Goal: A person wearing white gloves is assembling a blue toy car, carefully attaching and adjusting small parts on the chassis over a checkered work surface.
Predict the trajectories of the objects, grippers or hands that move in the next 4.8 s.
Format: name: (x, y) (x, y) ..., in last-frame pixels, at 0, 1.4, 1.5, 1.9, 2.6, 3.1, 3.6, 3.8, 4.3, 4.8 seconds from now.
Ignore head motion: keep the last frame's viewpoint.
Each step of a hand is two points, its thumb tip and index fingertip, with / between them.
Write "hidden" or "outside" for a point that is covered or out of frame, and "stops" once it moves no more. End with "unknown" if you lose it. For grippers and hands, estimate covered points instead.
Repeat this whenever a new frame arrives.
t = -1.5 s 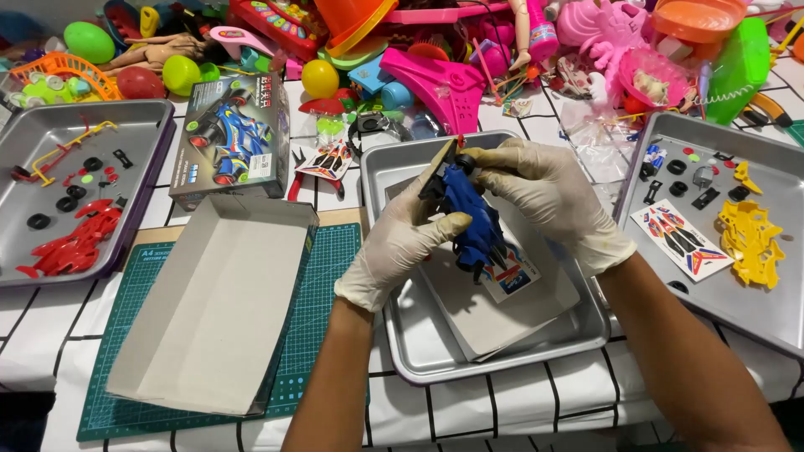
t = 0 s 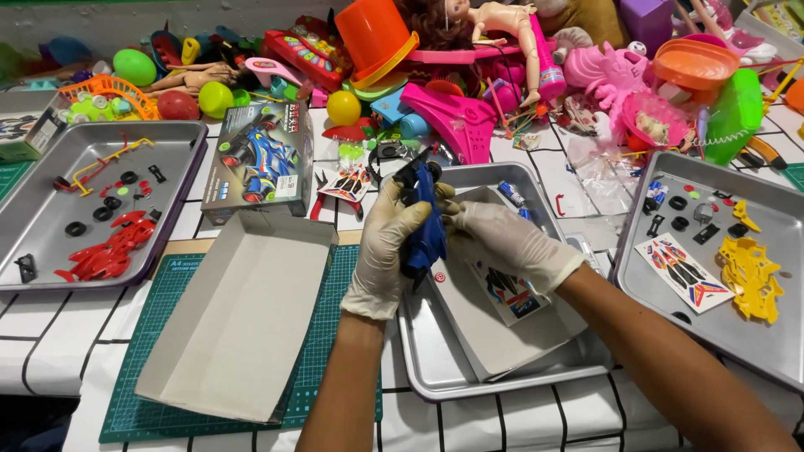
blue toy car: (422, 216) (430, 208) (431, 208) (433, 209) (437, 210) (436, 217) (447, 242) (441, 241) (430, 231) (426, 225)
small red roller: hidden (452, 201) (452, 201) (454, 200) (467, 195) (456, 206) (428, 196) (412, 192) (403, 188) (397, 185)
left hand: (431, 202)/(426, 175) (464, 212)/(408, 176) (462, 214)/(407, 177) (466, 213)/(412, 177) (473, 213)/(425, 169) (438, 200)/(426, 169) (423, 188)/(446, 171) (405, 189)/(431, 171) (396, 185)/(408, 168) (385, 184)/(418, 173)
right hand: (452, 240)/(447, 236) (447, 207)/(450, 190) (447, 207)/(450, 190) (446, 207)/(450, 191) (459, 201)/(464, 184) (442, 214)/(452, 195) (427, 198)/(428, 185) (415, 190)/(413, 178) (405, 182)/(400, 176) (416, 178)/(410, 163)

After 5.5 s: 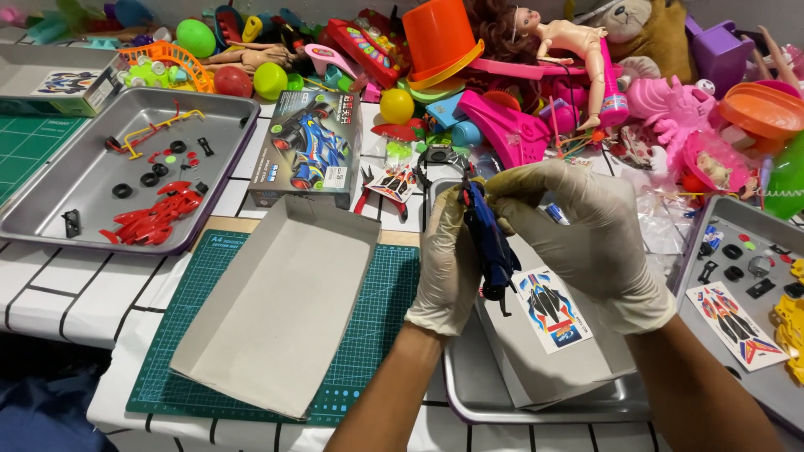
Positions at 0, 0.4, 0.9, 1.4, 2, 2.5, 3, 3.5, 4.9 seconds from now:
small red roller: (466, 197) (468, 197) (474, 202) (479, 203) (482, 205) (485, 205) (484, 205) (484, 207) (493, 210)
left hand: (455, 196)/(478, 190) (456, 197)/(480, 180) (459, 201)/(485, 179) (463, 200)/(489, 180) (466, 201)/(484, 181) (467, 202)/(481, 182) (466, 202)/(478, 180) (467, 202)/(480, 183) (475, 204)/(482, 181)
right hand: (498, 200)/(494, 187) (490, 199)/(488, 184) (489, 209)/(508, 173) (488, 211)/(509, 178) (490, 201)/(506, 184) (494, 199)/(505, 181) (490, 199)/(502, 184) (492, 199)/(495, 184) (501, 201)/(495, 192)

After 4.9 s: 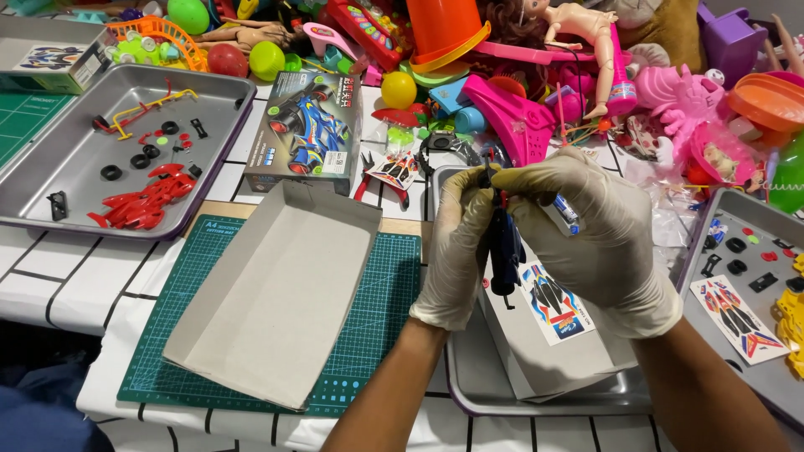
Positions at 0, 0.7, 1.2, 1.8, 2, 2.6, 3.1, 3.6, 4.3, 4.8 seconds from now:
left hand: (484, 192)/(490, 169) (487, 197)/(494, 171) (487, 197)/(496, 171) (490, 199)/(498, 172) (494, 200)/(497, 171) (480, 193)/(491, 170) (477, 190)/(490, 169) (493, 197)/(495, 169) (486, 195)/(489, 166) (498, 201)/(494, 169)
right hand: (513, 189)/(507, 180) (519, 198)/(515, 177) (523, 199)/(515, 174) (524, 200)/(516, 176) (528, 199)/(520, 178) (517, 205)/(499, 174) (507, 200)/(508, 187) (518, 207)/(523, 197) (508, 204)/(512, 186) (521, 212)/(522, 202)

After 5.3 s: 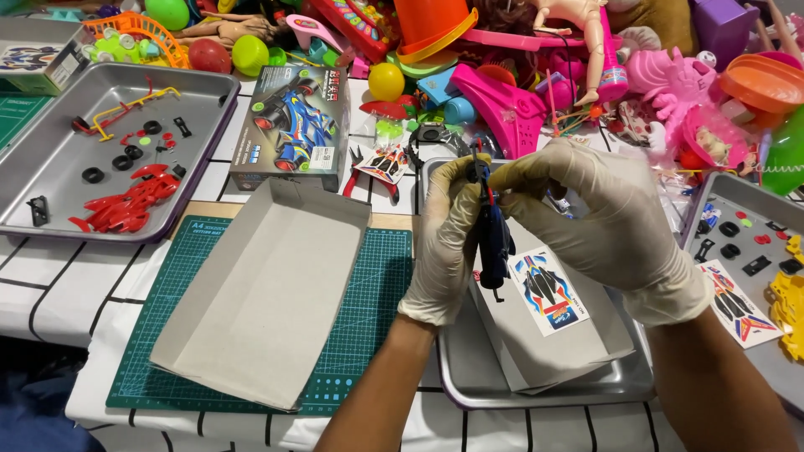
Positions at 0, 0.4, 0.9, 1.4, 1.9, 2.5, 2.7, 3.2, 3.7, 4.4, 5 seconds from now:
blue toy car: (491, 229) (491, 228) (487, 225) (476, 223) (437, 216) (425, 213) (430, 209) (446, 171) (475, 193) (480, 197) (419, 173)
small red roller: (491, 197) (497, 199) (488, 199) (455, 191) (383, 206) (359, 212) (361, 208) (380, 155) (406, 154) (422, 153) (346, 162)
left hand: (473, 185)/(478, 159) (480, 189)/(481, 158) (471, 185)/(475, 156) (440, 173)/(472, 163) (375, 174)/(441, 149) (369, 165)/(410, 140) (375, 161)/(408, 140) (471, 168)/(454, 157) (486, 181)/(473, 168) (501, 185)/(486, 156) (425, 172)/(415, 172)
right hand: (499, 197)/(502, 179) (503, 190)/(510, 184) (497, 209)/(500, 185) (488, 198)/(495, 165) (462, 236)/(471, 179) (430, 230)/(424, 174) (436, 225)/(426, 164) (443, 200)/(455, 151) (490, 158)/(489, 129) (491, 166)/(494, 148) (476, 284)/(461, 265)

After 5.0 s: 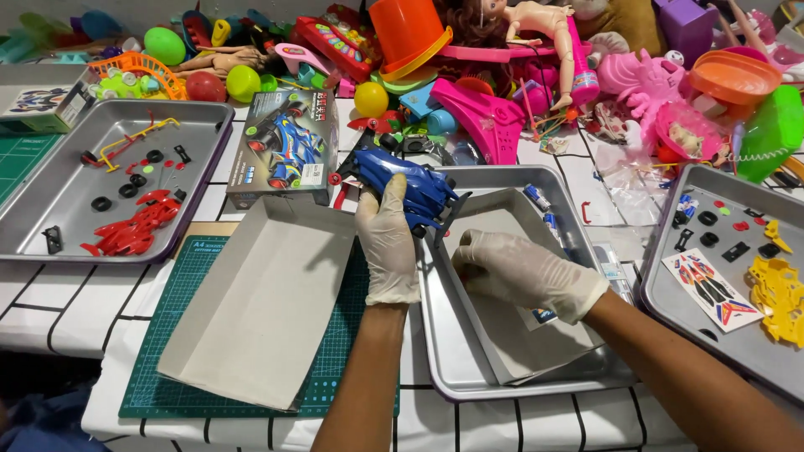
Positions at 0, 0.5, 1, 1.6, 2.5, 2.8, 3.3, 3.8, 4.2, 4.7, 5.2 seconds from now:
blue toy car: (403, 185) (420, 188) (433, 195) (432, 194) (429, 192) (427, 187) (410, 186) (410, 186) (419, 184) (416, 184) (405, 189)
small red roller: (334, 178) (352, 178) (363, 178) (365, 177) (358, 180) (353, 176) (338, 182) (342, 181) (354, 178) (353, 179) (341, 184)
small red roller: hidden hidden (509, 203) (508, 204) (504, 203) (500, 197) (480, 188) (481, 190) (489, 194) (483, 195) (471, 188)
left hand: (408, 183)/(400, 183) (422, 191)/(413, 188) (433, 197)/(421, 189) (431, 198)/(420, 190) (433, 193)/(419, 181) (427, 193)/(414, 182) (425, 185)/(401, 176) (423, 187)/(403, 180) (452, 193)/(419, 174) (454, 192)/(420, 175) (437, 186)/(408, 175)
right hand: (463, 286)/(448, 269) (507, 223)/(499, 218) (508, 212)/(504, 188) (506, 210)/(505, 195) (502, 213)/(507, 177) (509, 198)/(510, 179) (491, 229)/(483, 219) (494, 229)/(483, 213) (492, 231)/(499, 221) (481, 244)/(468, 229) (453, 262)/(440, 248)

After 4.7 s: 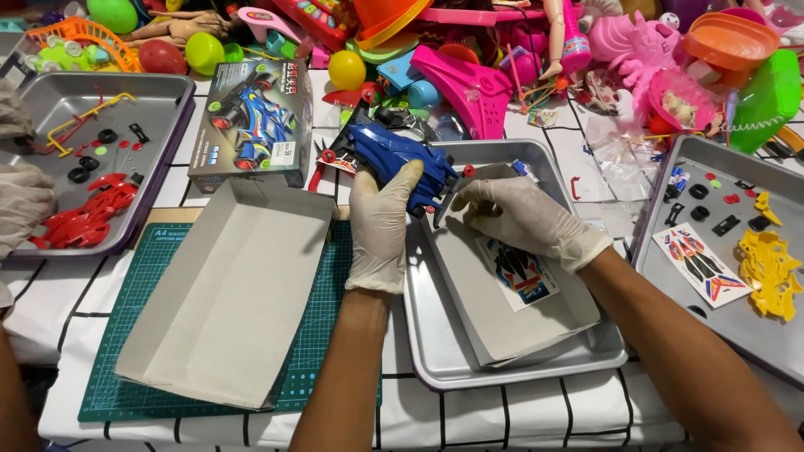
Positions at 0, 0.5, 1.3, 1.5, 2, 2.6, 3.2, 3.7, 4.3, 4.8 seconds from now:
blue toy car: (397, 161) (385, 166) (387, 164) (386, 164) (387, 177) (414, 183) (420, 181) stops
small red roller: (328, 156) (315, 162) (319, 163) (318, 164) (322, 189) (355, 186) (361, 191) (364, 192) stops
small red roller: (469, 171) (456, 164) (456, 165) (452, 164) (455, 165) (477, 186) (481, 182) (482, 182) hidden hidden
left hand: (437, 168)/(402, 151) (419, 162)/(389, 151) (413, 167)/(390, 159) (423, 167)/(394, 159) (423, 162)/(403, 161) (465, 182)/(436, 162) (475, 182)/(444, 163) (481, 179)/(449, 166) (484, 180)/(443, 163) (473, 181)/(444, 157)
right hand: (468, 223)/(454, 208) (439, 243)/(424, 229) (456, 219)/(449, 208) (468, 202)/(463, 194) (489, 186)/(482, 176) (489, 187)/(489, 173) (490, 182)/(487, 173) (486, 181)/(484, 173) (486, 179)/(485, 175) (487, 179)/(486, 180)

